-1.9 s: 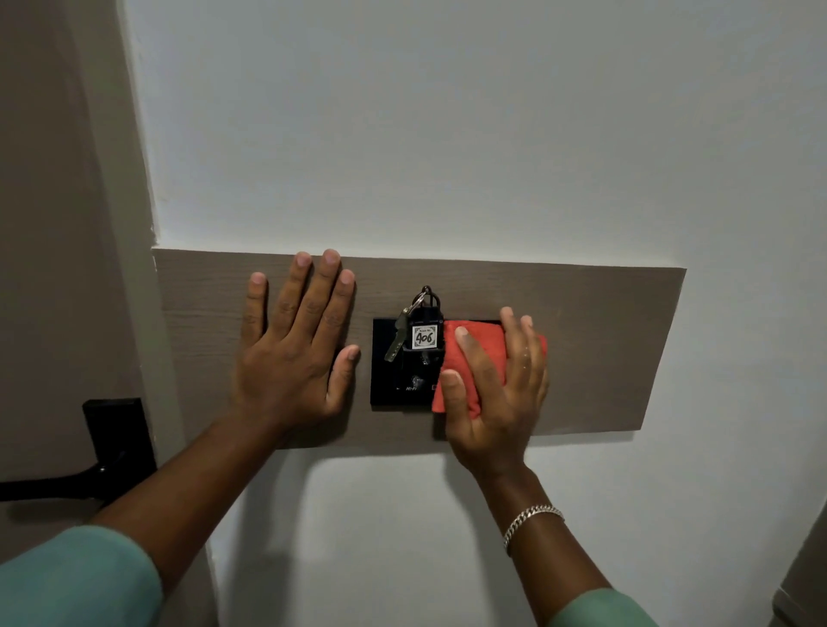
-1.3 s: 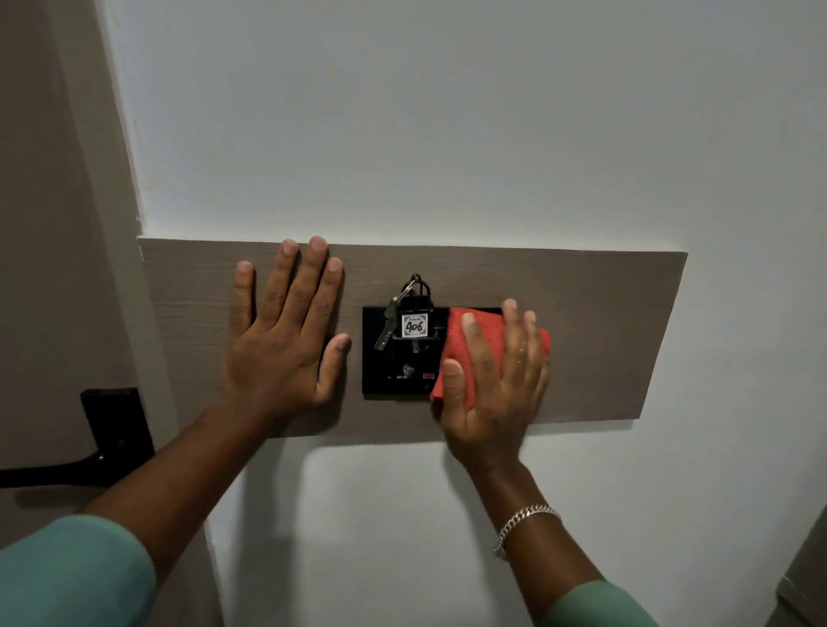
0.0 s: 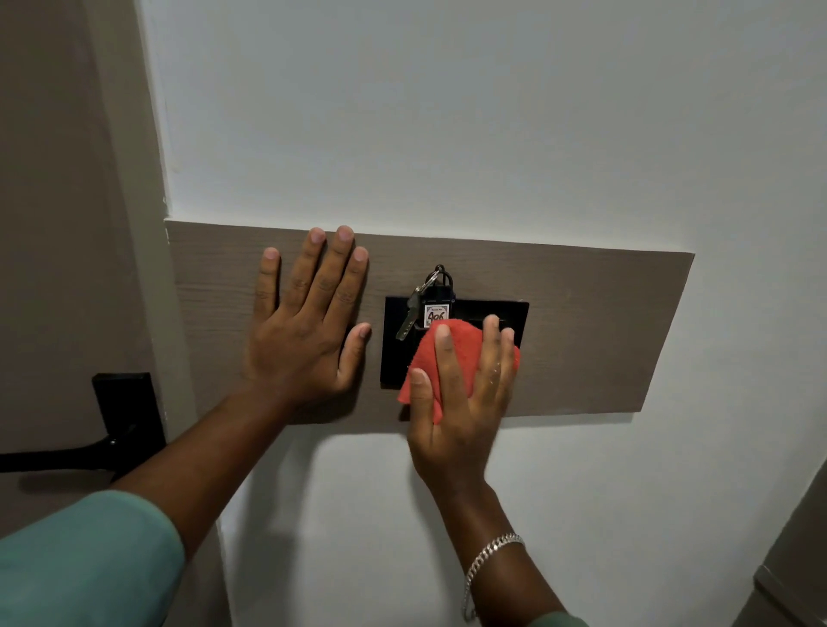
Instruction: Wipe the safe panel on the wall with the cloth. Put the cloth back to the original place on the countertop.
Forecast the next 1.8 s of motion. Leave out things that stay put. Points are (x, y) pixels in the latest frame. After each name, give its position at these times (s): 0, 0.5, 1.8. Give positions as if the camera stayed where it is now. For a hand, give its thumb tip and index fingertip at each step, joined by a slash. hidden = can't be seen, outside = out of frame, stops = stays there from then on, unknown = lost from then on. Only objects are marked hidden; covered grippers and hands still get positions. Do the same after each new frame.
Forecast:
red cloth: (457, 362) (470, 371) (704, 542)
left hand: (362, 318)/(351, 245) (362, 317)/(350, 246) (689, 492)/(676, 489)
right hand: (423, 368)/(448, 327) (451, 380)/(455, 343) (718, 543)/(750, 462)

